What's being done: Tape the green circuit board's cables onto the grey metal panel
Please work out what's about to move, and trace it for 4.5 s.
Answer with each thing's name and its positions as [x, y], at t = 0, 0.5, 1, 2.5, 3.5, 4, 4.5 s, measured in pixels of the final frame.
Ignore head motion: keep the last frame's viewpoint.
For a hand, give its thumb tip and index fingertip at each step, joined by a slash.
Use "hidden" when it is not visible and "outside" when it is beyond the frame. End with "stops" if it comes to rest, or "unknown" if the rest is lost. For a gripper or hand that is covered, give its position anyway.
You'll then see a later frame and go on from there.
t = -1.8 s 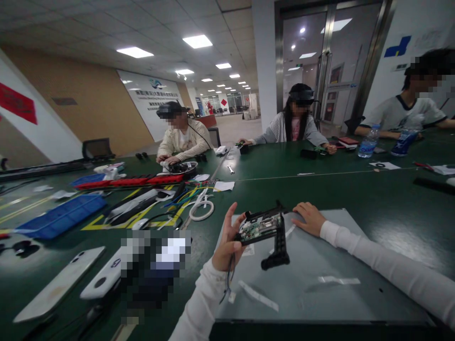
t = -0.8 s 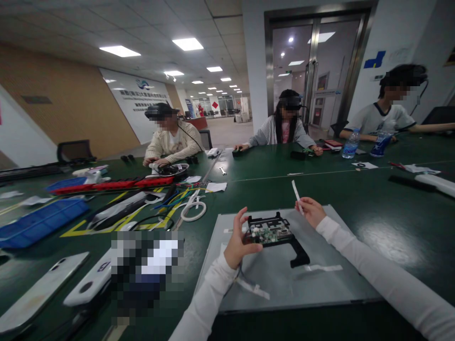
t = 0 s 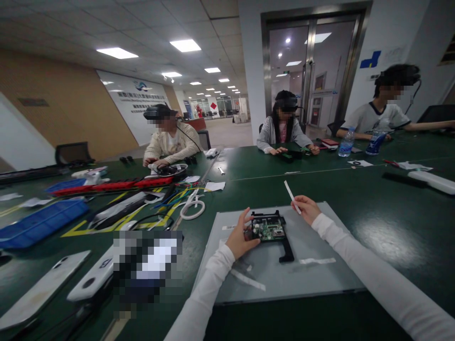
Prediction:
white tape strip: [292, 196] [289, 199] [259, 211] [255, 220] stops
left hand: [260, 243]/[250, 210] [248, 232]/[246, 214] [245, 225]/[242, 213] [244, 224]/[244, 222] [243, 230]/[246, 226] [244, 230]/[248, 228] [243, 231]/[249, 229]
right hand: [295, 203]/[296, 200] [293, 204]/[292, 199] [276, 212]/[274, 210] [265, 209]/[268, 206] [267, 209]/[265, 208] stops

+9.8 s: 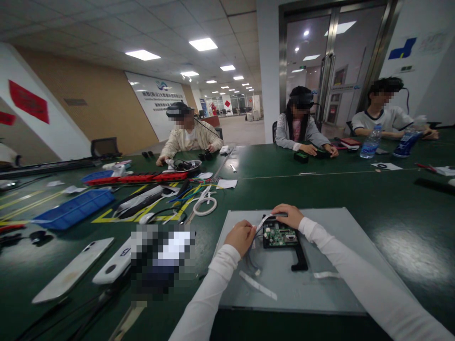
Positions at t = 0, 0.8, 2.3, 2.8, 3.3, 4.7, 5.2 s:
left hand: [256, 227]/[255, 235] [256, 227]/[256, 235] [256, 229]/[255, 236] [256, 228]/[255, 236] [256, 229]/[255, 236] [256, 229]/[255, 237] [261, 232]/[262, 224]

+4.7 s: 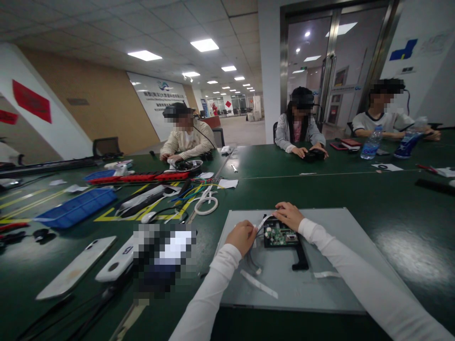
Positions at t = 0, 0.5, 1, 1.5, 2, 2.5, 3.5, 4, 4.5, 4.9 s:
white tape strip: [259, 284] [259, 284] [259, 284] [259, 284] [259, 284] [259, 284] [262, 287] [262, 287] [263, 295] [264, 279]
left hand: [257, 228]/[256, 236] [262, 231]/[263, 224] [263, 231]/[265, 223] [263, 230]/[264, 225] [258, 227]/[257, 234] [256, 225]/[256, 235] [262, 281]/[266, 279] [253, 284]/[259, 283] [257, 298]/[261, 297] [259, 279]/[262, 277]

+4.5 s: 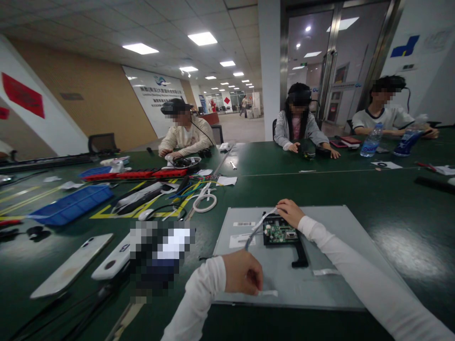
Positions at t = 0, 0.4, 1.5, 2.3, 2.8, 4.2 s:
white tape strip: [264, 217] [263, 217] [257, 226] stops
white tape strip: [262, 293] [263, 276] [245, 240] [250, 218] [248, 216] [246, 237]
left hand: [256, 296]/[260, 294] [259, 278]/[261, 275] [251, 232]/[254, 229] [243, 225]/[242, 220] [235, 216]/[235, 220] [239, 228]/[238, 233]
right hand: [278, 210]/[275, 208] [278, 210]/[275, 208] [265, 225]/[258, 225] [270, 220]/[263, 220] [272, 223]/[264, 226] [257, 251]/[258, 250]

